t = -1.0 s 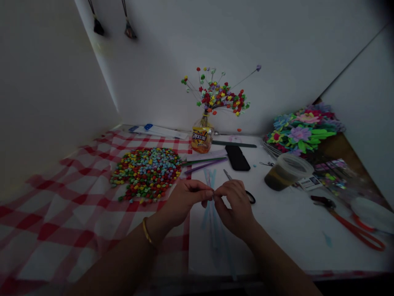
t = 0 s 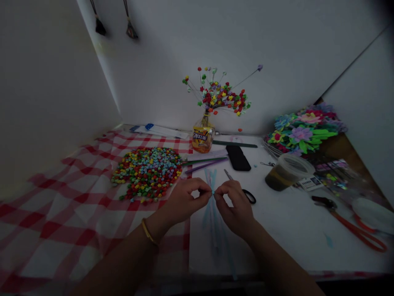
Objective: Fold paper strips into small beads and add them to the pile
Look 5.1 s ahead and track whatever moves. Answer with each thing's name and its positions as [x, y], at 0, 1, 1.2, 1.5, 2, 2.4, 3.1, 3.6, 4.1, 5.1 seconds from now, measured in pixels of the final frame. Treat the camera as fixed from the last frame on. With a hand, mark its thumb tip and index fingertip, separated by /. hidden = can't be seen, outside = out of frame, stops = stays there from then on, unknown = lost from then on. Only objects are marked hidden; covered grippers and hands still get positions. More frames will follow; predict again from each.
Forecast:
left hand: [209, 193]/[212, 197] [211, 195]/[214, 198] [213, 195]/[215, 198] [213, 195]/[218, 192] [212, 194]/[211, 191] [214, 196]/[211, 197] [213, 196]/[213, 190] [214, 195]/[213, 192] [216, 197]/[214, 194] [211, 192]/[212, 188]

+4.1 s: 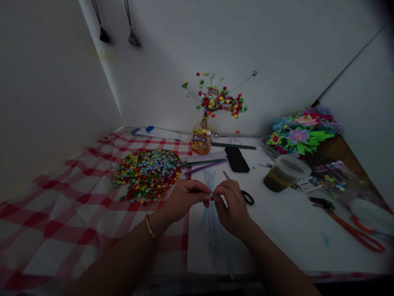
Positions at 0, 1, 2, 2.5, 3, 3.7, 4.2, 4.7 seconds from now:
light blue paper strip: hidden hidden hidden [215, 203] [214, 197] [218, 189] [198, 174] [185, 184]
left hand: [213, 197]/[212, 194] [209, 192]/[210, 188] [166, 158]/[163, 158] [159, 157]/[157, 158] [191, 171]/[192, 174] [213, 211]/[214, 194] [200, 175]/[207, 179] [192, 172]/[194, 177]
right hand: [216, 195]/[214, 199] [216, 193]/[214, 195] [209, 192]/[212, 197] [214, 190]/[218, 197] [218, 183]/[221, 187] [227, 175]/[227, 178] [202, 189]/[205, 197] [215, 183]/[212, 182]

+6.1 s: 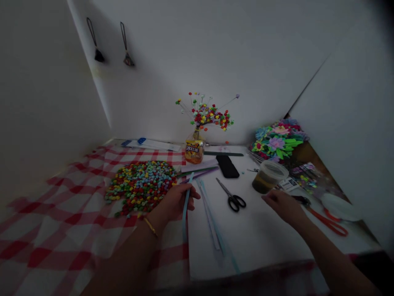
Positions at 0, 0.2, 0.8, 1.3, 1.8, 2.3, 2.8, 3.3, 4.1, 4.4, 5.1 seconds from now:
light blue paper strip: [187, 200] [186, 200] [185, 204] [188, 200] [190, 196] [200, 199] [202, 193] [198, 197] [202, 191] [201, 189] [200, 192]
left hand: [192, 185]/[194, 191] [192, 185]/[193, 191] [195, 190]/[197, 200] [197, 187]/[198, 197] [198, 187]/[200, 187] [204, 201]/[207, 205] [203, 189]/[203, 197] [201, 188]/[203, 196] [203, 193]/[202, 190] [202, 191]/[199, 192] [201, 190]/[201, 192]
right hand: [266, 196]/[265, 199] [267, 219]/[257, 204] [232, 187]/[222, 183] [208, 182]/[208, 184] [202, 197]/[199, 202] [204, 192]/[207, 200] [204, 194]/[200, 190] [207, 191]/[204, 189] [206, 191]/[203, 191] [205, 190]/[204, 189] [205, 193]/[207, 195]

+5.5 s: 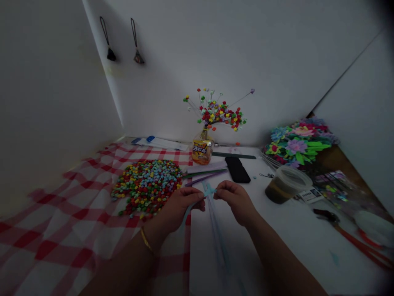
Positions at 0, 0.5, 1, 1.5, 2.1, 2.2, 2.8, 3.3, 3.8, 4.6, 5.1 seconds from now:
light blue paper strip: [202, 199] [206, 208] [205, 205] [204, 202] [204, 197] stops
left hand: [204, 195]/[205, 200] [207, 201]/[207, 198] [203, 193]/[201, 192] [204, 194]/[202, 193] [204, 195]/[202, 194] [205, 195]/[203, 195] [204, 195]/[204, 196] [205, 197]/[203, 196] [208, 202]/[207, 190] [207, 202]/[207, 193] [206, 199]/[205, 190]
right hand: [217, 191]/[218, 192] [215, 197]/[217, 196] [207, 199]/[206, 196] [203, 202]/[205, 206] [206, 197]/[207, 195] [206, 196]/[207, 194] [205, 198]/[207, 199] [206, 198]/[210, 199] stops

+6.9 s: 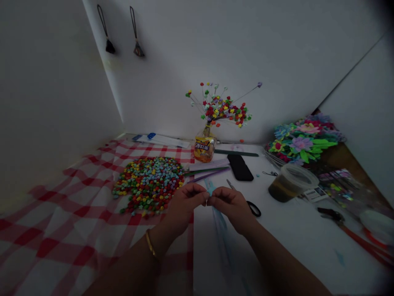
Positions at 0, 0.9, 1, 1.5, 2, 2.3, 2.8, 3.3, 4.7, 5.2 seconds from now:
light blue paper strip: [209, 197] [211, 199] [212, 198] [210, 197] [213, 195] [211, 196] [212, 197] [210, 199] [212, 199] [216, 213]
left hand: [209, 194]/[207, 196] [209, 196]/[207, 197] [210, 197]/[207, 198] [209, 194]/[207, 197] [212, 197]/[209, 200] [210, 197]/[207, 199] [210, 198]/[209, 202] [209, 198]/[210, 202] [206, 193]/[206, 196] [209, 204]/[210, 205]
right hand: [210, 199]/[212, 201] [212, 196]/[214, 197] [213, 195]/[214, 196] [210, 196]/[212, 201] [212, 200]/[216, 206] [213, 197]/[215, 198] [212, 198]/[215, 197] [214, 201]/[209, 199] [213, 195]/[210, 187] [213, 198]/[211, 199]

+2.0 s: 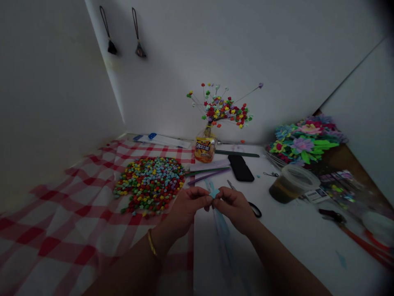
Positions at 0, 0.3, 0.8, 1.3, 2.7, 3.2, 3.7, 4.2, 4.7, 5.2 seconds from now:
light blue paper strip: [214, 196] [212, 197] [213, 198] [211, 200] [212, 200] [217, 213] [230, 187] [229, 187] [234, 187] [234, 187]
right hand: [213, 200]/[217, 206] [214, 197]/[216, 199] [213, 198]/[216, 198] [215, 201]/[210, 200] [214, 196]/[211, 188] [214, 198]/[212, 199] [215, 196]/[217, 200] [217, 197]/[219, 198] [219, 192]/[220, 196] [215, 194]/[217, 194]

